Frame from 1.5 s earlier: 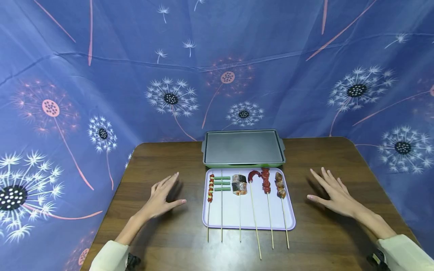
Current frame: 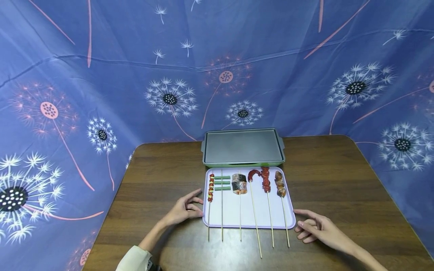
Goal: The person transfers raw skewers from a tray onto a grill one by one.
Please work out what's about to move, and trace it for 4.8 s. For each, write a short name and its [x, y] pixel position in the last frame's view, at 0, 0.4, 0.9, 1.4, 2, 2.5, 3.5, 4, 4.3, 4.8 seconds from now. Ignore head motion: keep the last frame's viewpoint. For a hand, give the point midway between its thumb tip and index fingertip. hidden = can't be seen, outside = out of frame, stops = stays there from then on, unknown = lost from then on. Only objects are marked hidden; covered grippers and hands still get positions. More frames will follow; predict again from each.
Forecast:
brown meat chunk skewer: [281, 190] [281, 190] [281, 190] [281, 190] [282, 190] [287, 188] [304, 167] [300, 156] [292, 152] [275, 149]
right hand: [303, 220] [298, 226] [292, 230] [292, 230] [298, 234] [303, 235] [317, 206] [314, 194] [308, 191] [292, 185]

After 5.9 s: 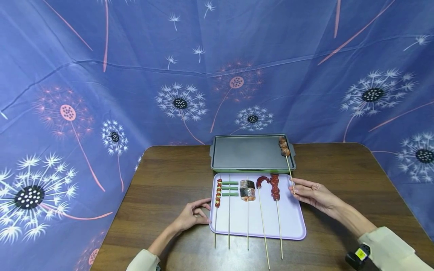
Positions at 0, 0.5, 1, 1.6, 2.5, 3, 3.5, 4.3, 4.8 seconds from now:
red meat skewer: [275, 193] [275, 193] [275, 193] [275, 193] [275, 193] [276, 194] [277, 194] [273, 193] [276, 183]
right hand: [300, 187] [299, 187] [305, 199] [298, 229] [289, 247] [289, 248] [292, 248] [299, 254] [297, 243]

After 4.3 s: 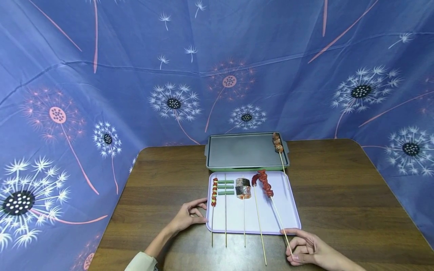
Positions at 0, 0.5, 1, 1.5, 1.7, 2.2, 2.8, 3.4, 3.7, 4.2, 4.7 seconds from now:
red meat skewer: [268, 190] [270, 181] [273, 169] [270, 162] [270, 159] [268, 151] stops
right hand: [294, 249] [293, 238] [288, 219] [285, 208] [284, 202] [279, 186] [280, 187] [282, 189] [283, 192] [289, 200] [284, 226]

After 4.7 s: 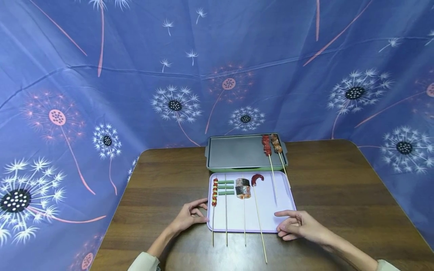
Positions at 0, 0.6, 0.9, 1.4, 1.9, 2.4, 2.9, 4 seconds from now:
curved red octopus tentacle skewer: [254, 182] [254, 182] [254, 182] [256, 181] [256, 181] [255, 178] [251, 177] [256, 153]
right hand: [284, 223] [272, 240] [267, 239] [273, 240] [279, 242] [284, 243] [282, 242] [275, 212]

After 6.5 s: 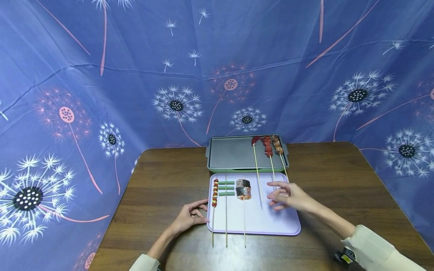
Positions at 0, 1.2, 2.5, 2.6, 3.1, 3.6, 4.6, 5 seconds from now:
thin orange and red skewer: [215, 200] [215, 200] [215, 199] [215, 199] [211, 199] [200, 190] [202, 166] [209, 161]
left hand: [212, 213] [211, 222] [218, 230] [217, 230] [212, 232] [205, 221] [207, 195] [213, 188]
right hand: [275, 193] [300, 207] stops

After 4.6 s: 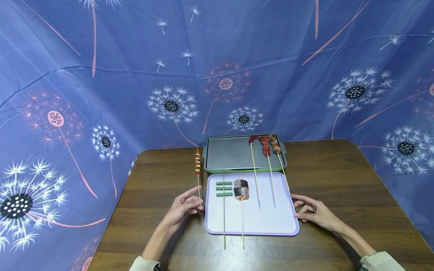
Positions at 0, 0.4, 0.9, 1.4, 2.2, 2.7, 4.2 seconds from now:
thin orange and red skewer: [198, 167] [206, 162] [210, 161] [209, 157] stops
left hand: [204, 196] [210, 189] [215, 186] [213, 181] [210, 197] [224, 232] [229, 237]

